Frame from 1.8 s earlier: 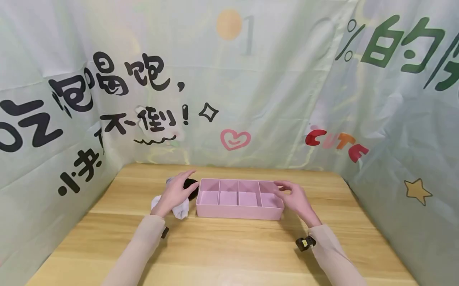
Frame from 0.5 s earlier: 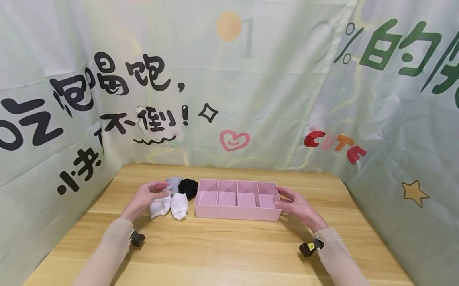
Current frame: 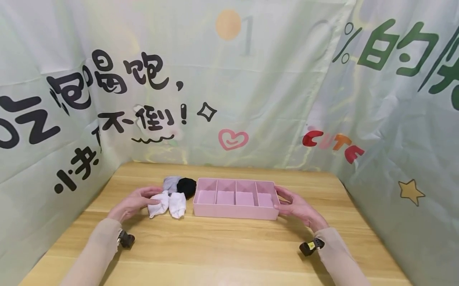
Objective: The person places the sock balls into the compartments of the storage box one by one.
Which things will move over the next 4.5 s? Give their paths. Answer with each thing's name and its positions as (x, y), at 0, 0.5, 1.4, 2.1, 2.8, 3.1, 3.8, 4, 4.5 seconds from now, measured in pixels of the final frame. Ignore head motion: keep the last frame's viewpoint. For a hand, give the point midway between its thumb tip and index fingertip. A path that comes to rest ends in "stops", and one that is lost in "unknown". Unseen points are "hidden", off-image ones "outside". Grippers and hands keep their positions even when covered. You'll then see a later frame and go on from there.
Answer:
white sock ball: (158, 205) (159, 206) (170, 191) (189, 181) (200, 182) (204, 184) (206, 188) (206, 190) (205, 195)
left hand: (164, 197) (165, 199) (173, 187) (191, 177) (199, 178) (204, 180) (209, 183) stops

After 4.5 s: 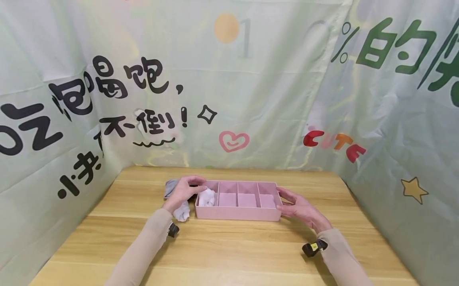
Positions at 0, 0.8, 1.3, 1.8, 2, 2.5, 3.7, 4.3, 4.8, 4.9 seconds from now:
white sock ball: (181, 211) (181, 211) (181, 211) (181, 209) (181, 209) (181, 209) (184, 191) (192, 183) (204, 181) (206, 183)
left hand: (210, 185) (193, 185) (185, 195) (185, 203) (186, 202) (186, 205) (187, 186) (196, 178) (207, 177) (209, 178)

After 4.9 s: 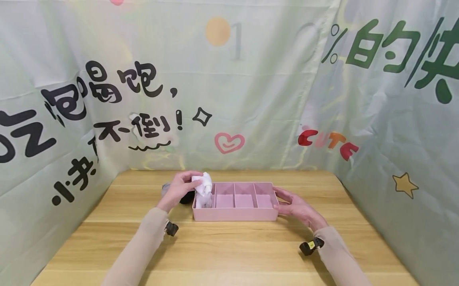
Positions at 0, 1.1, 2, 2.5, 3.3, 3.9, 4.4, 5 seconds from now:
white sock ball: (202, 184) (215, 191) (222, 194) (225, 199) stops
left hand: (205, 179) (219, 184) (225, 188) (223, 187) (206, 184) (190, 187) (173, 186) (169, 185)

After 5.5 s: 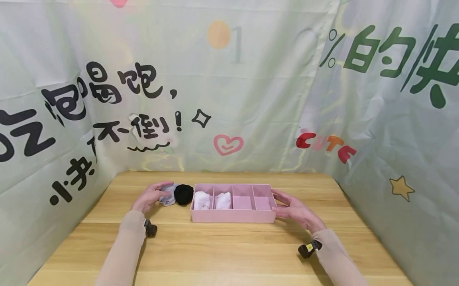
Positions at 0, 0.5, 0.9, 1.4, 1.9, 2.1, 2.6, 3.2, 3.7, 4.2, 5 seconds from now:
gray sock ball: (168, 195) (168, 197) (167, 195) (167, 188) (174, 183) (178, 182) (188, 183) (201, 185) (210, 188) (221, 189) (233, 190)
left hand: (174, 189) (174, 192) (171, 189) (168, 182) (176, 176) (180, 176) (193, 179) (205, 182) (215, 184) (225, 185) (237, 187)

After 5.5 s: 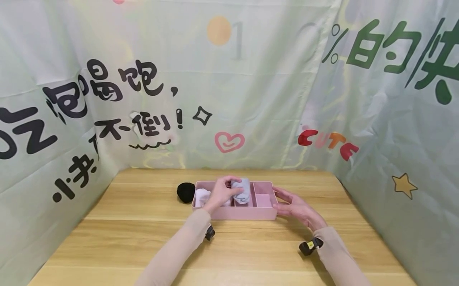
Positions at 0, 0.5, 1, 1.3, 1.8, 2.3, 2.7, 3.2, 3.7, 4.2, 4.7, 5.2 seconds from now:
left hand: (247, 187) (250, 189) (242, 184) (239, 185) (229, 186) (215, 184) (205, 182) (191, 179) (187, 183) (192, 185) (192, 188) (186, 180)

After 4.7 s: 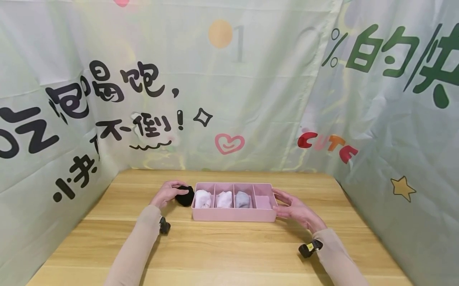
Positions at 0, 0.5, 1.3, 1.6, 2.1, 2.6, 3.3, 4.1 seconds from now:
black sock ball: (185, 195) (181, 187) (188, 180) (196, 180) (209, 182) (222, 186) (235, 188) (248, 191)
left hand: (191, 189) (186, 181) (191, 174) (199, 174) (213, 177) (225, 180) (238, 181) (253, 185)

